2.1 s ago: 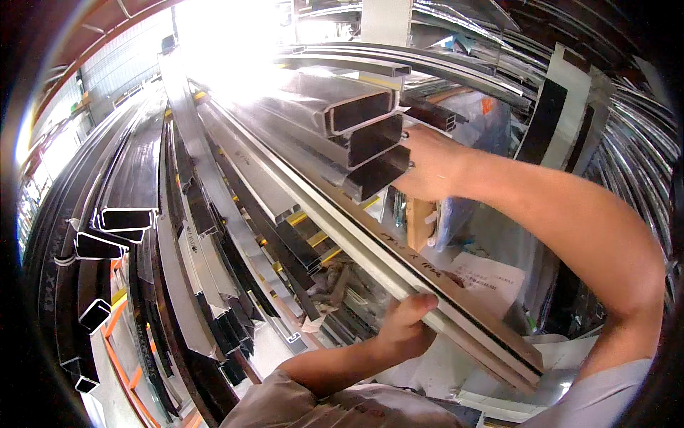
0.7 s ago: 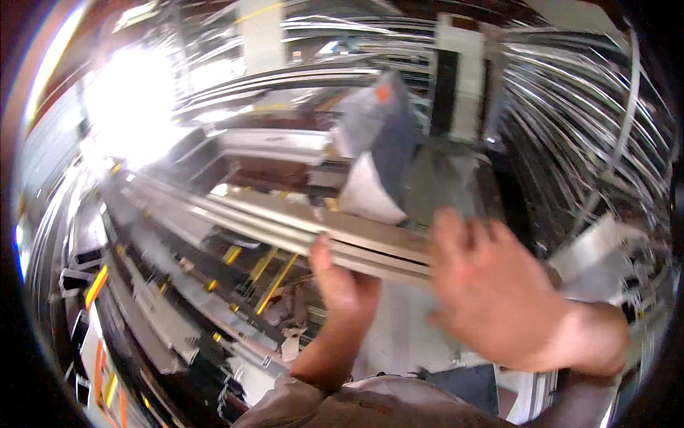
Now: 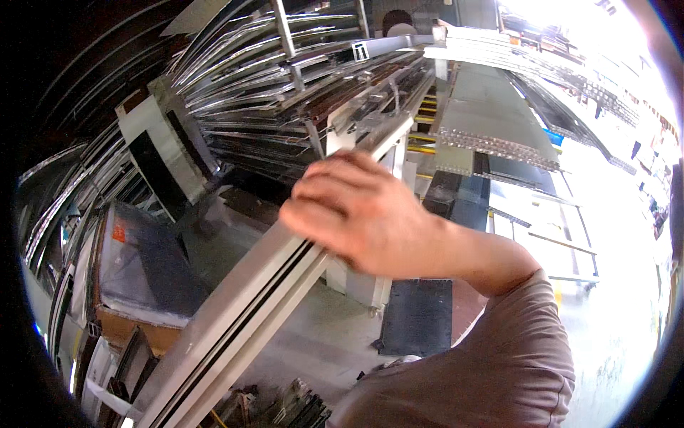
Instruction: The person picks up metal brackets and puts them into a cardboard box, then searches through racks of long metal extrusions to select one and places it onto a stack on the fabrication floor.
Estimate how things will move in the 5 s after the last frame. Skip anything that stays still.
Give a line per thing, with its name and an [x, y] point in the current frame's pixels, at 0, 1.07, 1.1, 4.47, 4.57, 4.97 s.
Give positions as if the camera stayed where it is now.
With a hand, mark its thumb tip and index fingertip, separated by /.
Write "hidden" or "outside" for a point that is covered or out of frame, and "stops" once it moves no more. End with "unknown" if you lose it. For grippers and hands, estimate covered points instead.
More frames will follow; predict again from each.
cream metal profile: [262, 267] [412, 186] [417, 181] [652, 254] hidden hidden
right hand: [316, 230]/[297, 212] [457, 139]/[461, 126] [458, 139]/[462, 126] unknown

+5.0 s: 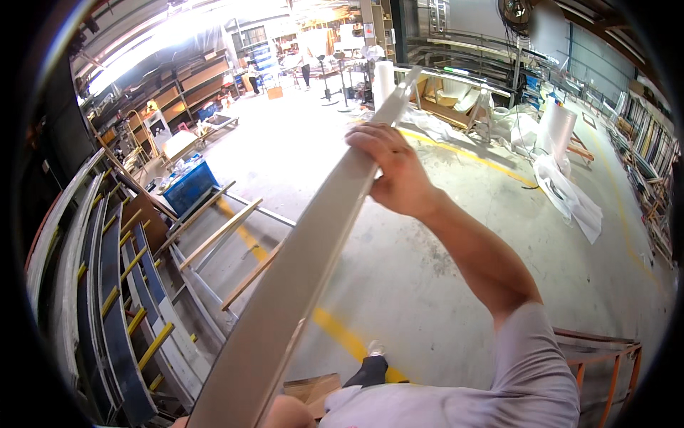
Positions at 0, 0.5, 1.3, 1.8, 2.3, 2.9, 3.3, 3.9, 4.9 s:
cream metal profile: [299, 267] [401, 138] [421, 84] [436, 81] [448, 64] [452, 70] [460, 77] [466, 98] [444, 84]
white paper slip: hidden [305, 147] [399, 64] [444, 73] [451, 59] [455, 71] [451, 79] [437, 88] [450, 75]
right hand: [361, 171]/[354, 140] [441, 121]/[441, 105] [470, 115]/[469, 107] [481, 119]/[482, 118] [491, 102]/[494, 102] [486, 85]/[490, 85] [482, 85]/[484, 83] [473, 92]/[473, 92] [464, 78]/[466, 75]

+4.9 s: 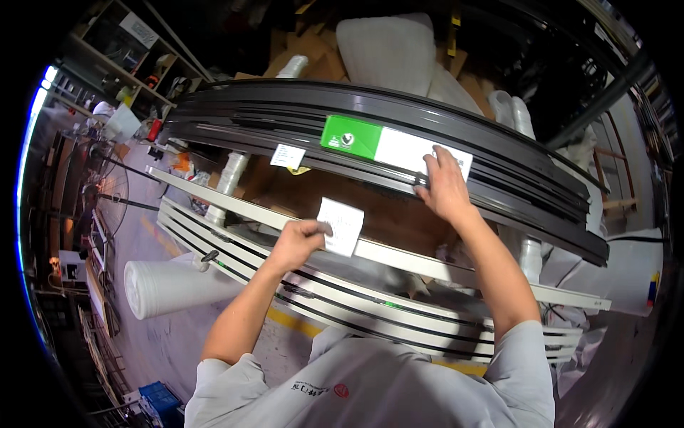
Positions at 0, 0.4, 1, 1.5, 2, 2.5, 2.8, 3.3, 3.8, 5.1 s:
cream metal profile: [385, 255] [385, 255] [385, 255] [381, 255] [432, 264] [502, 285] [511, 285] [552, 297] [552, 297] [525, 266]
white paper slip: [340, 227] [305, 126] [301, 109] hidden hidden hidden hidden hidden hidden hidden
green and white box: [395, 148] [394, 138] [350, 113] [375, 116] stops
left hand: [321, 240]/[329, 236] [292, 136]/[299, 129] [289, 121]/[286, 122] [350, 259]/[358, 239] [327, 243]/[331, 223] [474, 284]/[491, 257] [477, 284]/[485, 272] [470, 283]/[480, 260] [459, 276]/[467, 255] [470, 257]/[471, 242]
right hand: [420, 188]/[429, 160] [423, 170]/[423, 139] [378, 140]/[375, 114] [396, 255]/[412, 235] [428, 276]/[446, 253] [558, 340]/[567, 334] [585, 343]/[593, 336] [599, 306]/[607, 293] stops

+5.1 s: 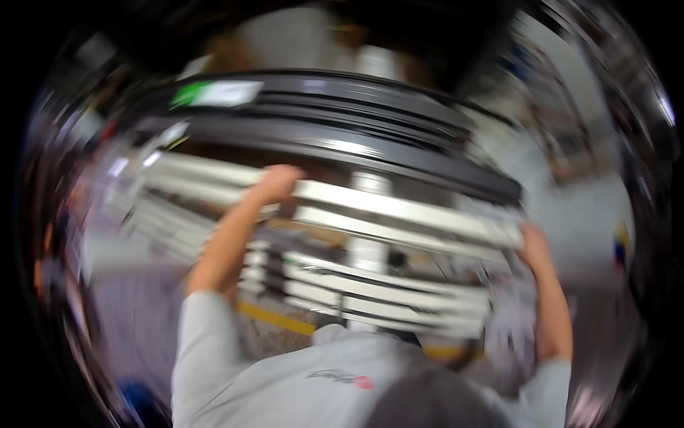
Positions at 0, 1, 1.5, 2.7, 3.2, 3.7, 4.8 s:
cream metal profile: [321, 193] [356, 188] [357, 194] [341, 192] [341, 192] [341, 192] hidden
cream metal profile: [321, 218] [321, 218] [321, 218] [317, 222] [316, 213] [311, 206] [289, 196]
left hand: [294, 200]/[295, 185] [274, 188]/[281, 175] [281, 199]/[280, 183] [315, 233]/[317, 214] [309, 220]/[303, 212] [307, 213]/[304, 202] [274, 199]/[278, 184]
right hand: [514, 245]/[517, 232] [501, 219]/[495, 215] [498, 217]/[495, 214] [499, 251]/[506, 229] [508, 243]/[505, 236] [502, 241]/[505, 226] [483, 230]/[485, 216]

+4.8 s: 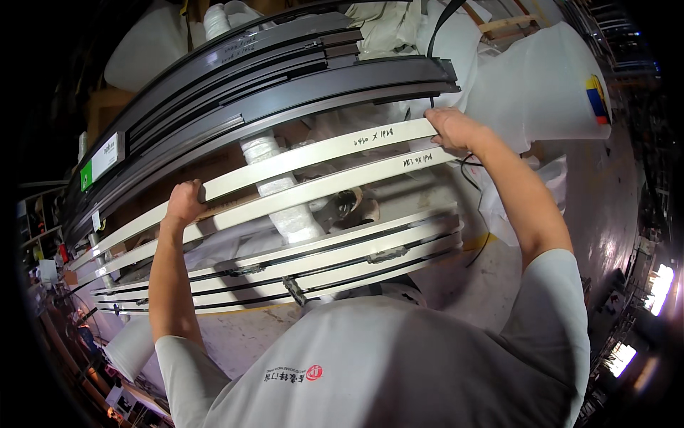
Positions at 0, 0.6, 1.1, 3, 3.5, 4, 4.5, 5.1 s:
cream metal profile: [240, 214] [250, 211] [223, 207] [152, 207] [152, 207] [152, 207] [152, 207] [137, 227]
bundle of white profiles with black strips: [267, 278] [267, 278] [267, 278] [267, 278] [179, 285] [156, 274] [151, 268] [146, 262]
left hand: [202, 207]/[198, 190] [228, 229]/[220, 201] [202, 229]/[195, 222] [168, 255]/[155, 243] [156, 309]/[160, 305] [136, 287]/[139, 274] [139, 286]/[142, 280] [111, 249]/[115, 254]
right hand: [436, 140]/[432, 123] [439, 171]/[434, 147] [455, 141]/[443, 116] [352, 242]/[347, 219] [236, 241]/[248, 227] [223, 240]/[245, 238] [203, 237]/[213, 212] [182, 218]/[197, 200]

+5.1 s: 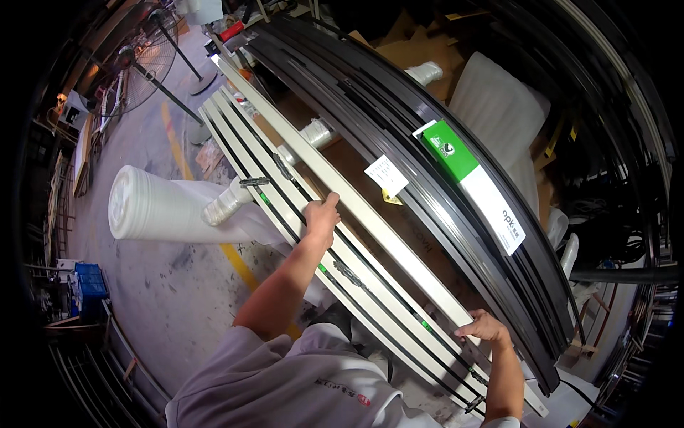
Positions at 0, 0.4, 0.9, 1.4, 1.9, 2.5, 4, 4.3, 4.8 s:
cream metal profile: hidden hidden hidden hidden hidden hidden [348, 293] [360, 291] [391, 338]
cream metal profile: [369, 219] [382, 226] [333, 324] [334, 328] [311, 321] stops
bundle of white profiles with black strips: [337, 262] [337, 262] [337, 262] [337, 262] [350, 275] [370, 242] [386, 246] stops
left hand: [335, 195]/[332, 208] [358, 195]/[364, 194] [311, 305]/[320, 299] [317, 304]/[321, 301] [293, 216]/[305, 217] [319, 187]/[326, 192] [319, 293]/[325, 286] [323, 284]/[330, 276] [330, 270]/[325, 262]
right hand: [457, 332]/[463, 324] [461, 353]/[467, 343] [418, 418]/[422, 402] [406, 406]/[411, 393] [446, 332]/[451, 338] [469, 305]/[474, 316] [416, 384]/[428, 377] [425, 379]/[436, 373] [413, 355]/[416, 358]

